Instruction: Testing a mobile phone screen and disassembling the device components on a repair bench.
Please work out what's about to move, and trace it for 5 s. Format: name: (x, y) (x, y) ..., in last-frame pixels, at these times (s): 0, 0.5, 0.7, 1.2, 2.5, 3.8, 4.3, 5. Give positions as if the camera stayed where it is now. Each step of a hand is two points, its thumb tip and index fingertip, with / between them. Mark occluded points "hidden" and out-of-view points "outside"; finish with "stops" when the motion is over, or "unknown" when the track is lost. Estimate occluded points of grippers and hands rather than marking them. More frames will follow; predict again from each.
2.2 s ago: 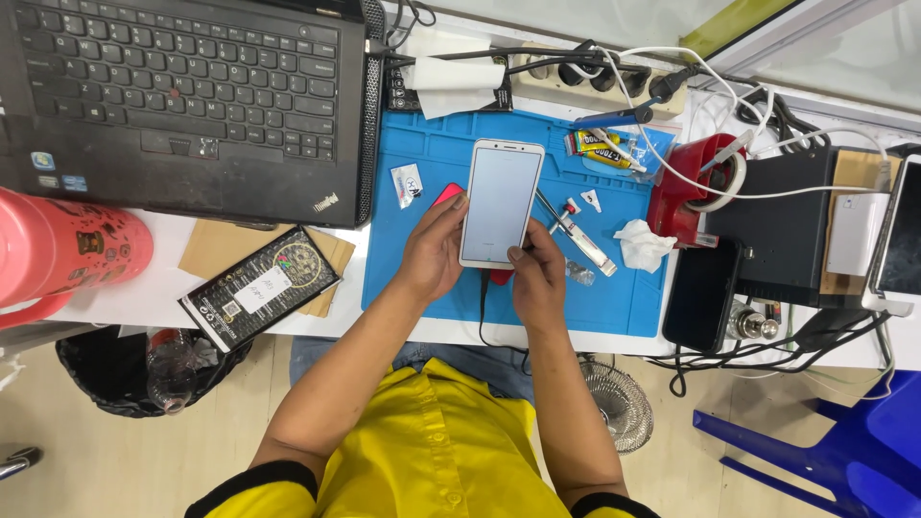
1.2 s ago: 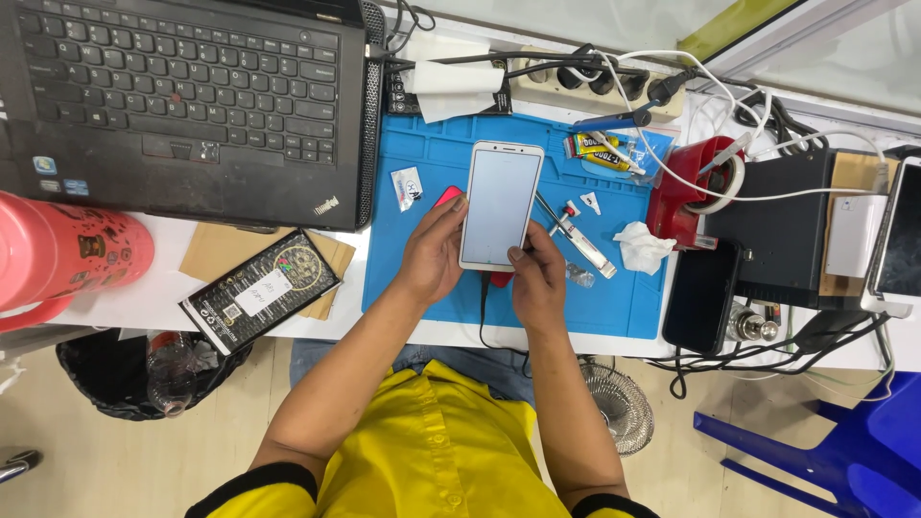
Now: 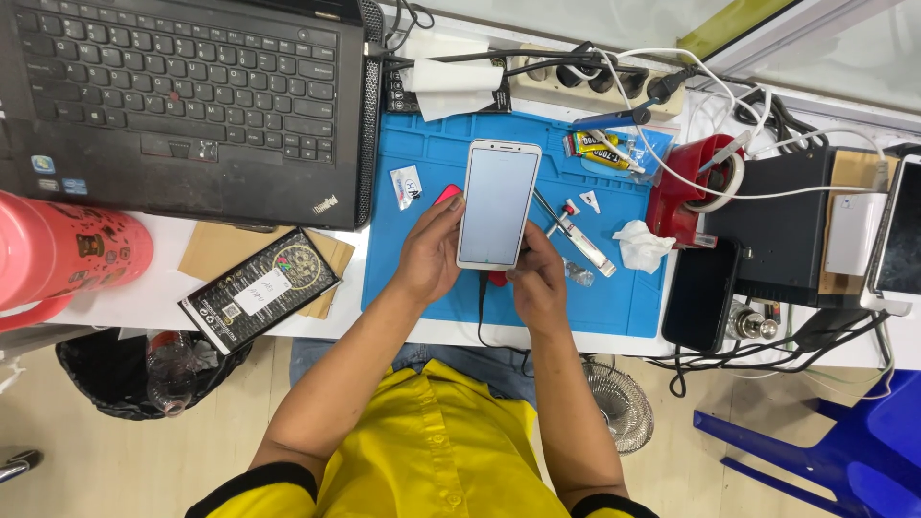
white smartphone with open back: (498, 206) (500, 207) (503, 210) (492, 213) (494, 247) (496, 254) stops
left hand: (461, 202)/(486, 193) (463, 204)/(487, 195) (463, 208)/(489, 198) (453, 211)/(477, 203) (461, 239)/(485, 230) stops
right hand: (508, 278)/(507, 210) (517, 273)/(509, 209) (517, 269)/(511, 216) (536, 259)/(535, 230) (516, 286)/(525, 246) (505, 292)/(528, 249) stops

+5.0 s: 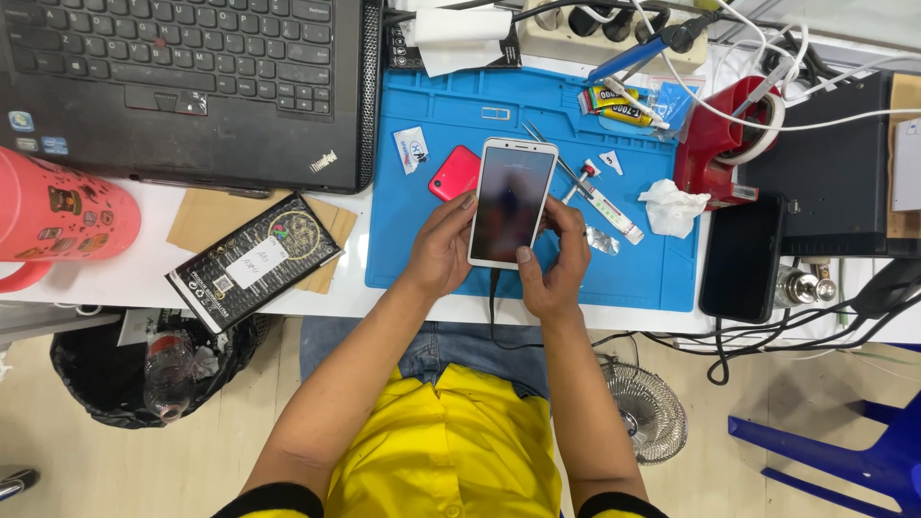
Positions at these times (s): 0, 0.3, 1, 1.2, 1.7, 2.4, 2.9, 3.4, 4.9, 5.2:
right hand: (526, 246)/(547, 198) (527, 247)/(548, 198) (526, 247)/(548, 199) (526, 248)/(548, 197) (493, 268)/(508, 212) (508, 265)/(524, 218) (471, 273)/(489, 213) (507, 265)/(543, 197) (520, 254)/(526, 214) (520, 255)/(528, 215)

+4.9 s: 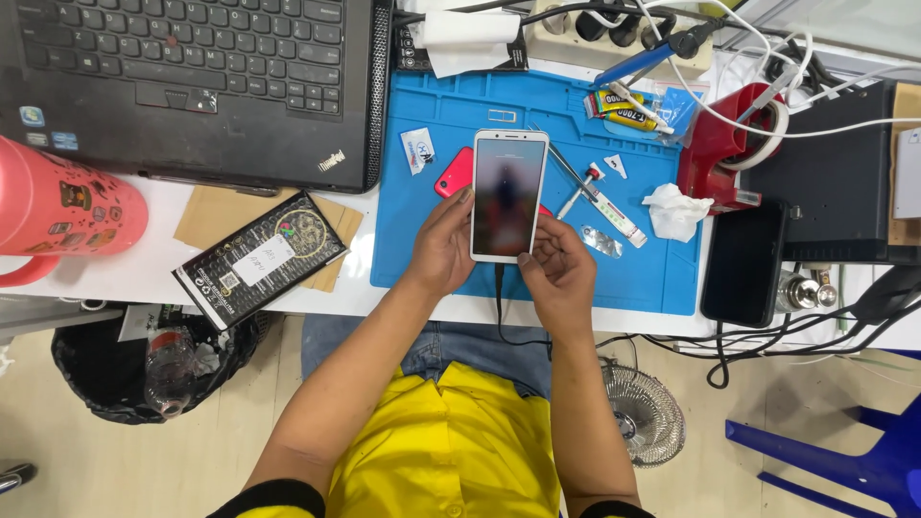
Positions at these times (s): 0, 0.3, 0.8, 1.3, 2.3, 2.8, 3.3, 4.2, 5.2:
left hand: (468, 193)/(495, 179) (468, 194)/(493, 182) (466, 194)/(491, 181) (469, 193)/(495, 180) (468, 193)/(494, 177) (471, 193)/(498, 179) (471, 194)/(498, 181) (471, 195)/(497, 180) (484, 215)/(496, 162)
right hand: (525, 255)/(532, 216) (525, 256)/(534, 216) (530, 265)/(531, 210) (520, 255)/(529, 212) (524, 265)/(529, 214) (503, 258)/(534, 204) (515, 261)/(537, 206) (549, 240)/(528, 216) (548, 240)/(530, 213)

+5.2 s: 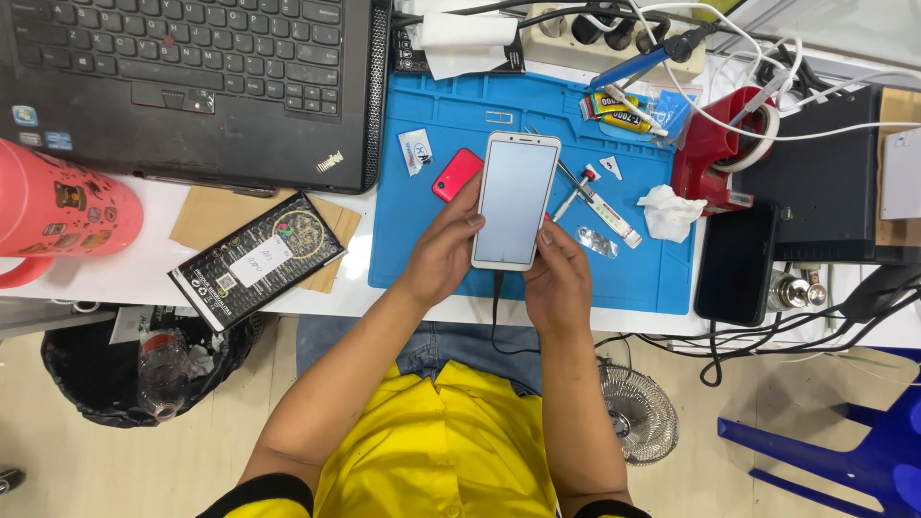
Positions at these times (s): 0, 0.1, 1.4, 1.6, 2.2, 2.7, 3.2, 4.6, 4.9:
white smartphone with open back: (515, 201) (514, 197) (516, 204) (515, 203) (515, 206) (516, 210) (477, 223) (508, 264) (430, 225)
left hand: (482, 215)/(494, 163) (477, 210)/(491, 160) (475, 219)/(494, 166) (476, 218)/(495, 165) (474, 221)/(491, 171) (513, 233)/(500, 160) (446, 223)/(501, 180) (521, 282)/(541, 242) (432, 226)/(482, 193)
right hand: (545, 240)/(527, 213) (528, 255)/(518, 213) (522, 269)/(518, 215) (522, 269)/(519, 216) (547, 248)/(528, 218) (549, 250)/(534, 222) (467, 275)/(479, 245) (536, 305)/(563, 326) (506, 295)/(503, 286)

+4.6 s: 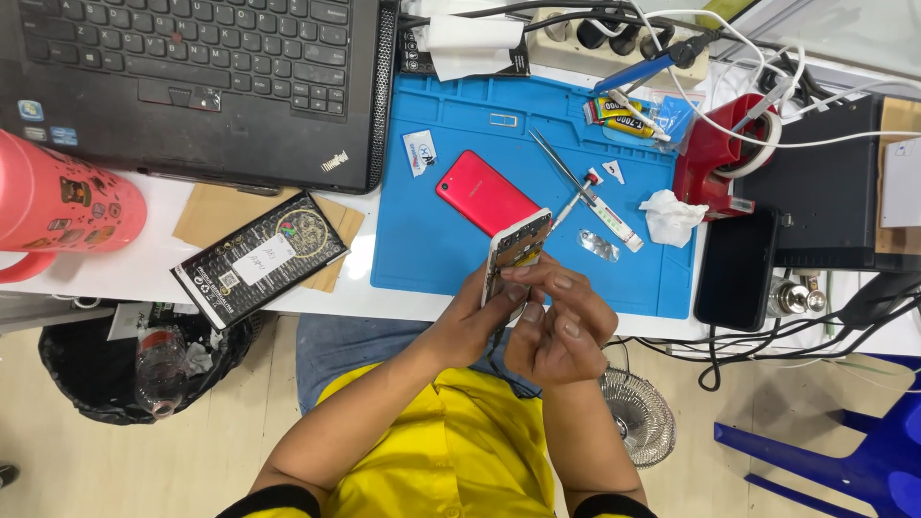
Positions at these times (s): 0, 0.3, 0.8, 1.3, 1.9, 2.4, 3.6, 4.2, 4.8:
white smartphone with open back: (514, 266) (436, 226) (432, 226) (424, 225) (424, 226) (478, 257) (513, 285) (521, 297) (518, 304)
black charging cable: (500, 309) (500, 309) (494, 304) (490, 303) (491, 306) (514, 380) (516, 386) (520, 365) (586, 309)
left hand: (526, 284)/(546, 245) (438, 227)/(488, 195) (432, 227)/(450, 169) (418, 222)/(464, 176) (422, 223)/(468, 184) (483, 267)/(518, 254) (507, 307)/(545, 266) (511, 317)/(549, 282) (524, 323)/(558, 267)
right hand: (541, 307)/(569, 328) (511, 297)/(507, 287) (479, 290)/(482, 286) (474, 290)/(479, 288) (478, 292)/(479, 290) (522, 388)/(501, 364) (512, 384)/(501, 351) (523, 374)/(502, 347) (514, 320)/(570, 250)

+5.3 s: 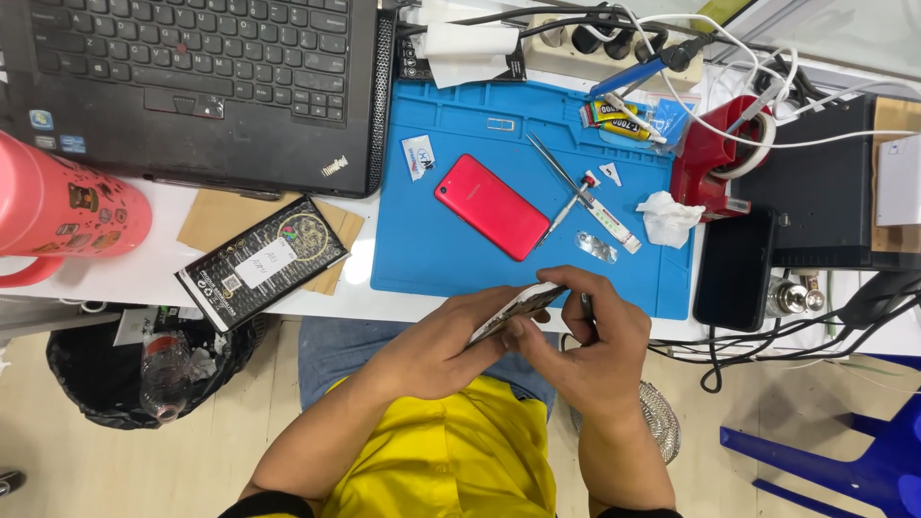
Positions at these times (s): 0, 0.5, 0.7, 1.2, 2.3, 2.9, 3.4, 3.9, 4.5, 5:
white smartphone with open back: (515, 312) (455, 278) (437, 281) (534, 330) (512, 323) (513, 318) (500, 273) (508, 161) stops
left hand: (516, 325)/(557, 284) (457, 283)/(497, 259) (434, 284)/(463, 257) (527, 355)/(555, 328) (508, 345)/(536, 306) (509, 343)/(541, 291) (499, 298)/(524, 266) (503, 173)/(524, 157) stops
right hand: (511, 320)/(544, 275) (546, 258)/(533, 225) (483, 332)/(478, 301) (524, 356)/(538, 285) (593, 355)/(662, 344) (489, 463)/(508, 413) (462, 384)/(493, 362) (496, 222)/(504, 224) (472, 229)/(492, 223) (475, 226)/(497, 222)

